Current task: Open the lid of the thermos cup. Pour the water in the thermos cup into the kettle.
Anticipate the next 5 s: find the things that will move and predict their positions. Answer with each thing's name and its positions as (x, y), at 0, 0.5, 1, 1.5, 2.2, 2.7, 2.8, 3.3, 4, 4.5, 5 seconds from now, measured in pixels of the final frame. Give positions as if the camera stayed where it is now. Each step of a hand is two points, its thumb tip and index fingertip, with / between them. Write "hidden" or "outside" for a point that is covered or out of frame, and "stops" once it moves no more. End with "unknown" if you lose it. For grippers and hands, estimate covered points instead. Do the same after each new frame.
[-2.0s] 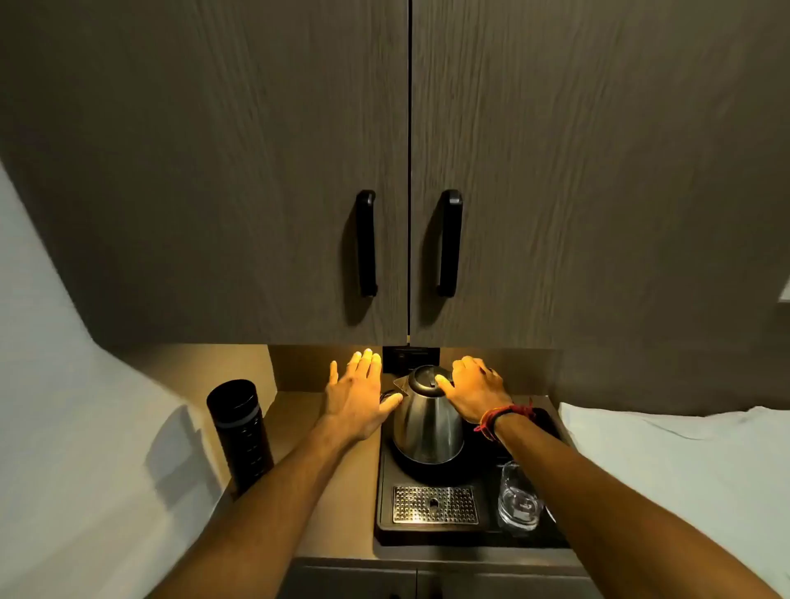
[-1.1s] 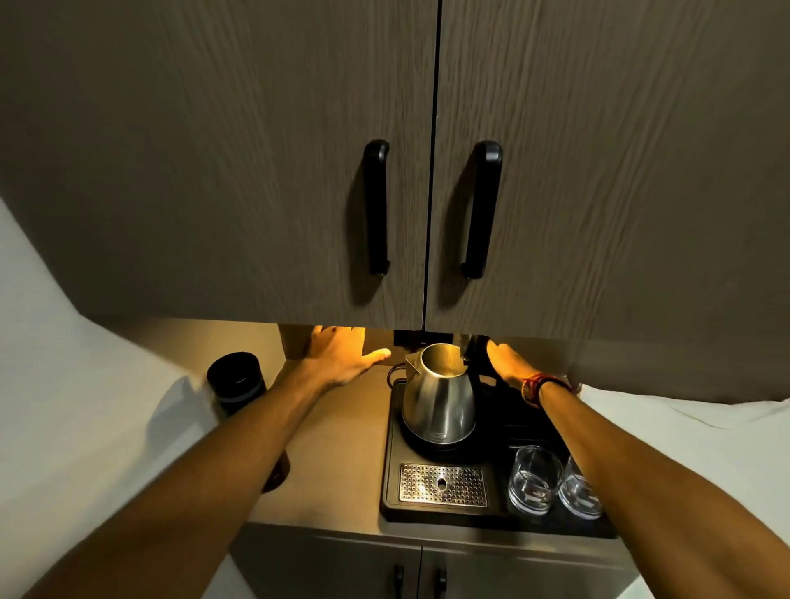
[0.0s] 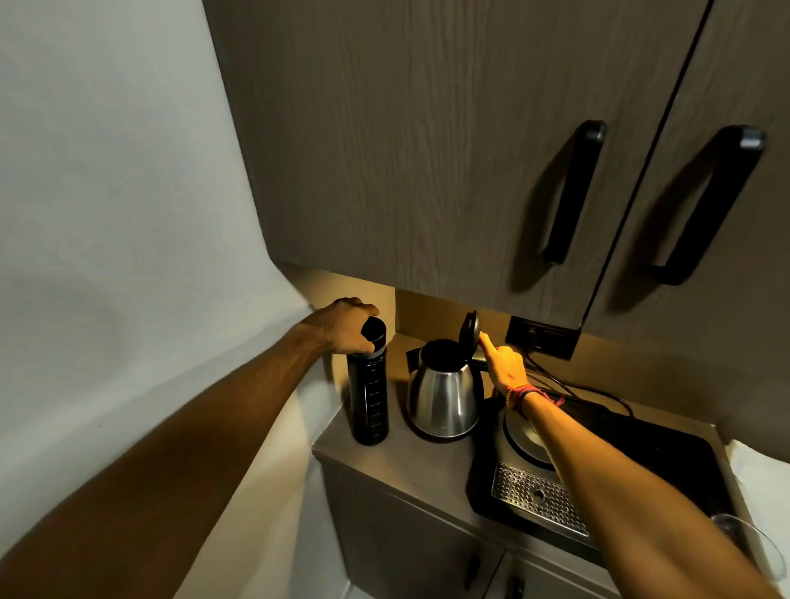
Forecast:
black thermos cup: (368, 389) (369, 385) (373, 380) (373, 380) (370, 390) (378, 383) (369, 381) (365, 372) (356, 371) (356, 366) (381, 385)
round black thermos lid: (368, 331) (367, 329) (431, 410) (436, 465) (429, 463) stops
left hand: (372, 351)/(374, 315) (379, 348)/(368, 312) (447, 432)/(427, 398) (447, 455)/(431, 415) (394, 385)/(365, 358) (406, 391)/(382, 363) (404, 388)/(380, 357) (401, 377)/(383, 346) (394, 375)/(383, 344) (394, 372)/(382, 343) (416, 370)/(384, 348)
right hand: (482, 337)/(487, 349) (475, 354)/(475, 356) (470, 348)/(490, 334) (470, 347)/(494, 336) (468, 346)/(495, 336) (468, 346)/(498, 338) (468, 345)/(498, 337) (468, 345)/(499, 335) (468, 344)/(498, 335) (469, 345)/(499, 335) (468, 346)/(488, 336)

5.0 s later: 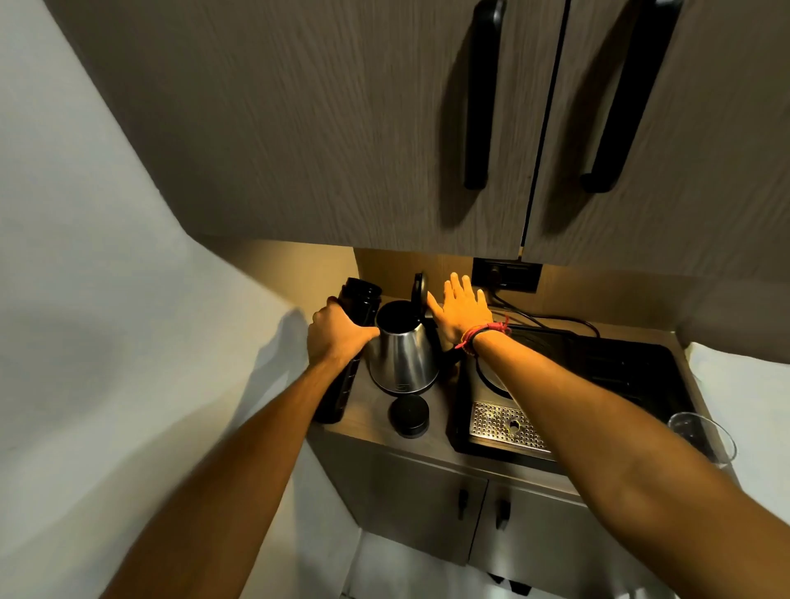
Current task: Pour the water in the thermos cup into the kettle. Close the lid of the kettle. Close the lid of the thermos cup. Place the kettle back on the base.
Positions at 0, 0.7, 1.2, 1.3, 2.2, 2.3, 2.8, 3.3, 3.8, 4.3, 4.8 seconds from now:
stainless steel electric kettle: (402, 351) (402, 351) (402, 351) (402, 351) (402, 351) (402, 351) (402, 351) (402, 351) (404, 356) (422, 336) (514, 340)
black thermos cup: (346, 350) (330, 351) (330, 351) (330, 351) (330, 351) (330, 351) (331, 347) (333, 343) (325, 339) stops
round black thermos lid: (409, 415) (409, 415) (409, 415) (409, 415) (377, 363) (369, 332) (318, 294) stops
left hand: (379, 329)/(344, 312) (346, 297)/(307, 279) (409, 361)/(387, 306) (412, 360)/(390, 305) (333, 418)/(322, 388) (326, 402)/(310, 376) (330, 373)/(310, 331) (339, 369)/(327, 355) (414, 355)/(386, 294) (443, 336)/(411, 283) (544, 339)/(505, 285)
right hand: (429, 296)/(450, 282) (398, 313)/(410, 295) (405, 319)/(404, 295) (405, 321)/(403, 297) (363, 393)/(367, 348) (348, 358)/(359, 311) (310, 321)/(301, 281) (328, 348)/(335, 274) (440, 342)/(443, 320) (466, 313)/(471, 297) (569, 320)/(572, 305)

